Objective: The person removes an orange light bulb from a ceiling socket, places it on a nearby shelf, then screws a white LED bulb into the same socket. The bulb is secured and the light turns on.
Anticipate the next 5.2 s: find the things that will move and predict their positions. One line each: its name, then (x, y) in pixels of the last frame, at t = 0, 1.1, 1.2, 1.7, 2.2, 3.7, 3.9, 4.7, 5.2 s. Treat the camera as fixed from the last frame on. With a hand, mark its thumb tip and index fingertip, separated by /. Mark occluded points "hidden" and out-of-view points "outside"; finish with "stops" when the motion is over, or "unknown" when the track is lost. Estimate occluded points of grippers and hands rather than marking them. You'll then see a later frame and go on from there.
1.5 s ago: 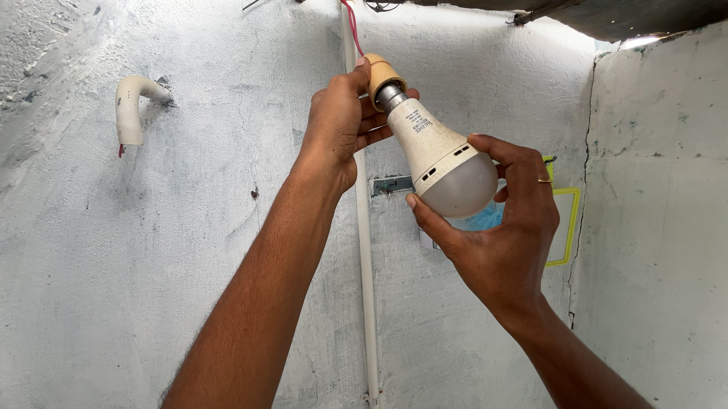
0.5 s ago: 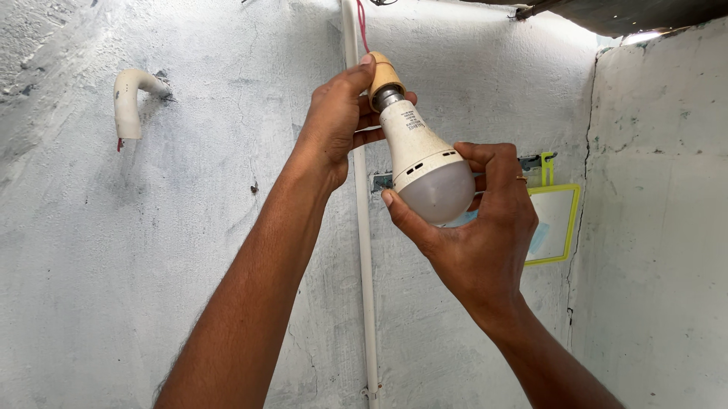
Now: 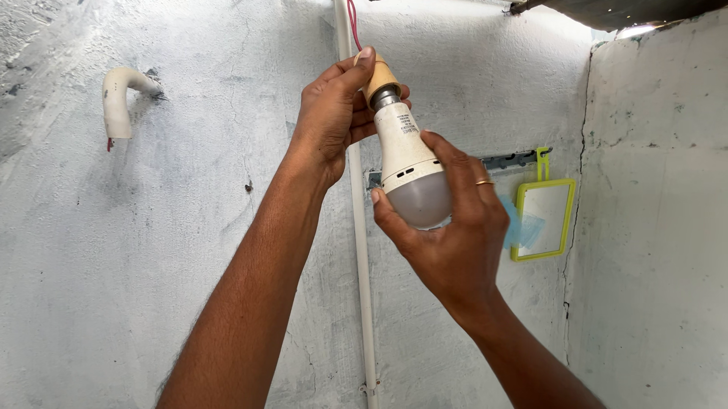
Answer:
white LED bulb: (408, 166) (409, 171) (413, 171) (413, 172) (411, 173) (434, 128) (419, 141) (412, 145) (418, 144)
orange-beige bulb socket on red wire: (380, 80) (377, 91) (381, 94) (378, 96) (374, 88) (394, 97) (389, 97) (384, 102) (381, 105)
left hand: (367, 54)/(381, 64) (375, 70)/(380, 79) (377, 73)/(378, 81) (378, 74)/(379, 84) (370, 69)/(386, 81) (386, 91)/(385, 76) (379, 93)/(381, 75) (376, 96)/(378, 82) (373, 100)/(373, 83)
right hand: (374, 199)/(427, 136) (378, 199)/(419, 139) (383, 198)/(422, 141) (383, 205)/(423, 142) (382, 206)/(422, 142) (403, 116)/(416, 112) (409, 114)/(395, 113) (396, 119)/(384, 120) (391, 124)/(385, 127)

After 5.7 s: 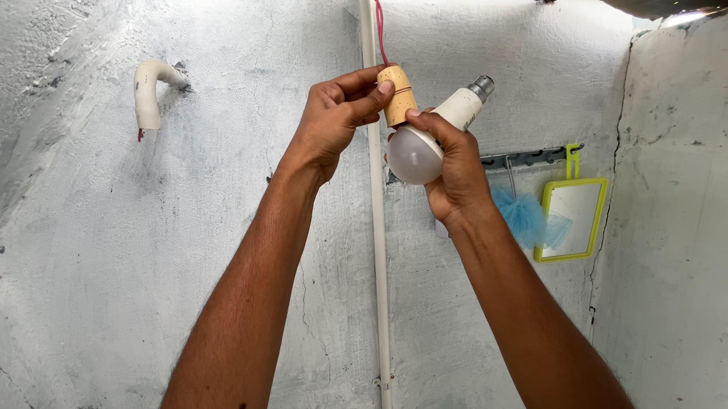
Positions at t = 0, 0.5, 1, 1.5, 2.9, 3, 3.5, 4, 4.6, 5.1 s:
white LED bulb: (436, 134) (427, 139) (434, 172) (423, 196) (422, 149) (423, 149) (420, 153) (413, 159) (421, 155) (427, 148)
orange-beige bulb socket on red wire: (397, 95) (395, 96) (378, 93) (380, 95) (389, 54) (391, 54) (386, 68) (382, 79) (378, 72) (386, 75)
left hand: (392, 86)/(393, 74) (387, 91)/(392, 78) (370, 76)/(359, 58) (371, 81)/(392, 66) (379, 40)/(382, 23) (382, 43)/(383, 26) (381, 63)/(379, 40) (379, 72)/(376, 52) (376, 69)/(378, 42) (389, 58)/(391, 43)
right hand: (412, 113)/(408, 116) (411, 114)/(406, 115) (426, 159)/(423, 154) (420, 200)/(430, 169) (421, 173)/(431, 120) (422, 172)/(432, 121) (419, 175)/(427, 127) (406, 178)/(419, 132) (433, 166)/(434, 116) (406, 169)/(426, 124)

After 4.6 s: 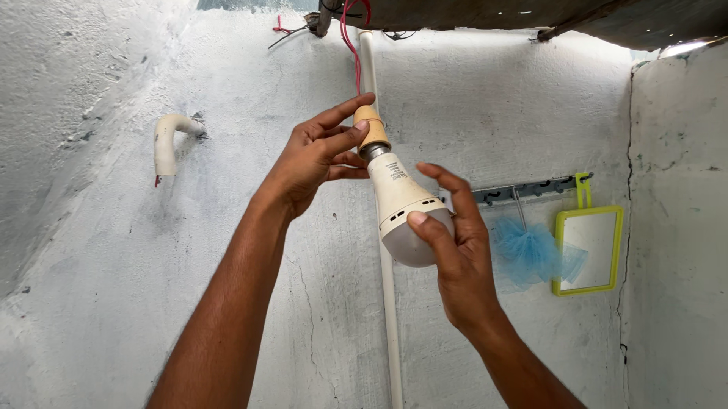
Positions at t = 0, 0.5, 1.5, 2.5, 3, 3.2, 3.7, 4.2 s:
white LED bulb: (407, 206) (411, 201) (414, 199) (407, 203) (396, 210) (394, 210) (398, 212) (393, 217)
orange-beige bulb socket on red wire: (370, 130) (377, 132) (376, 138) (371, 138) (368, 139) (366, 141) stops
left hand: (366, 128)/(370, 103) (378, 119)/(381, 104) (377, 126)/(376, 113) (373, 126)/(377, 112) stops
right hand: (417, 217)/(420, 169) (391, 221)/(411, 178) (392, 221)/(408, 177) (385, 232)/(402, 184) (368, 235)/(390, 185) (366, 235)/(387, 187) (374, 232)/(393, 189) (376, 232)/(396, 194)

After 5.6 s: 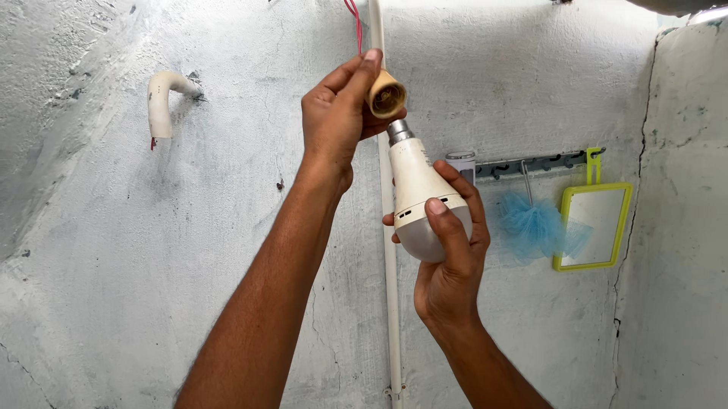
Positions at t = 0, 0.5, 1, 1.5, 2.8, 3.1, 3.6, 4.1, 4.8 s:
white LED bulb: (423, 195) (424, 185) (419, 194) (419, 182) (409, 199) (407, 198) (410, 188) (409, 182) (412, 180)
left hand: (374, 60)/(382, 67) (373, 60)/(378, 62) (376, 67)/(379, 63) (376, 68)/(382, 59) (374, 66)/(380, 67) (373, 66)/(382, 68) (374, 67)/(383, 68) (377, 70)/(381, 69) (379, 80)/(378, 74)
right hand: (433, 207)/(438, 165) (421, 209)/(446, 148) (386, 229)/(434, 176) (387, 211)/(430, 165) (409, 221)/(416, 183) (403, 218)/(414, 179) (409, 205)/(416, 169) (411, 189)/(412, 163) (408, 189)/(413, 161)

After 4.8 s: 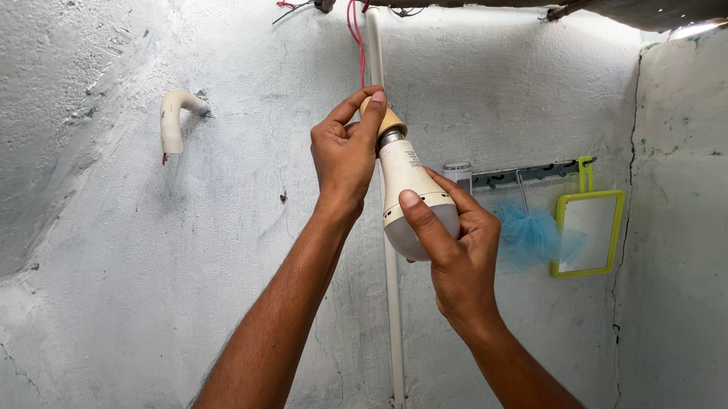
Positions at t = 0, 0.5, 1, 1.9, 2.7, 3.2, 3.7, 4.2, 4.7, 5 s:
right hand: (411, 205)/(415, 176) (421, 197)/(414, 177) (449, 192)/(412, 189) (440, 197)/(403, 191) (394, 205)/(407, 174) (400, 212)/(409, 180) (410, 213)/(410, 191) (407, 209)/(403, 188) (413, 200)/(401, 182) (417, 198)/(401, 185)

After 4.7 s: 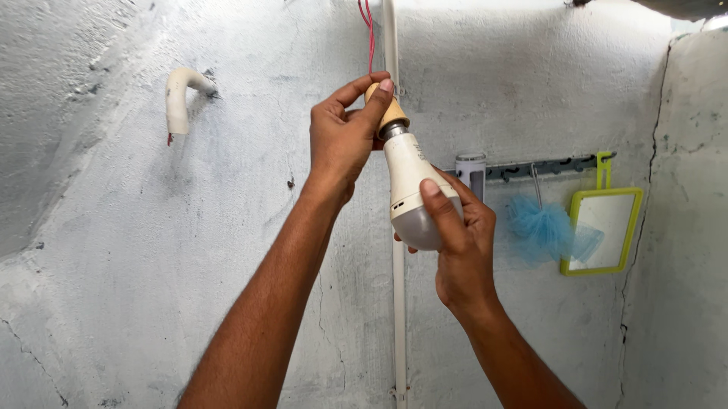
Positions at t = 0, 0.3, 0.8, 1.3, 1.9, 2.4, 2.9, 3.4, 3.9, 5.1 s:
white LED bulb: (420, 190) (420, 188) (424, 187) (432, 166) (449, 172) (480, 129) (489, 106) (474, 108) (468, 117) (431, 168)
orange-beige bulb socket on red wire: (387, 109) (391, 108) (393, 111) (385, 100) (384, 91) (385, 85) (389, 84) (390, 85) (391, 92) (383, 104)
left hand: (388, 87)/(388, 78) (391, 88)/(392, 79) (393, 87)/(396, 83) (386, 77)/(384, 77) (378, 59)/(377, 73) (378, 53)/(377, 70) (381, 55)/(380, 72) (384, 56)/(379, 71) (388, 64)/(378, 71) (385, 79)/(378, 78)
right hand: (428, 188)/(415, 170) (432, 186)/(414, 172) (457, 173)/(415, 174) (481, 150)/(438, 139) (437, 184)/(470, 156) (485, 131)/(505, 104) (509, 88)/(508, 76) (492, 90)/(496, 78) (469, 103)/(486, 89) (454, 163)/(453, 155)

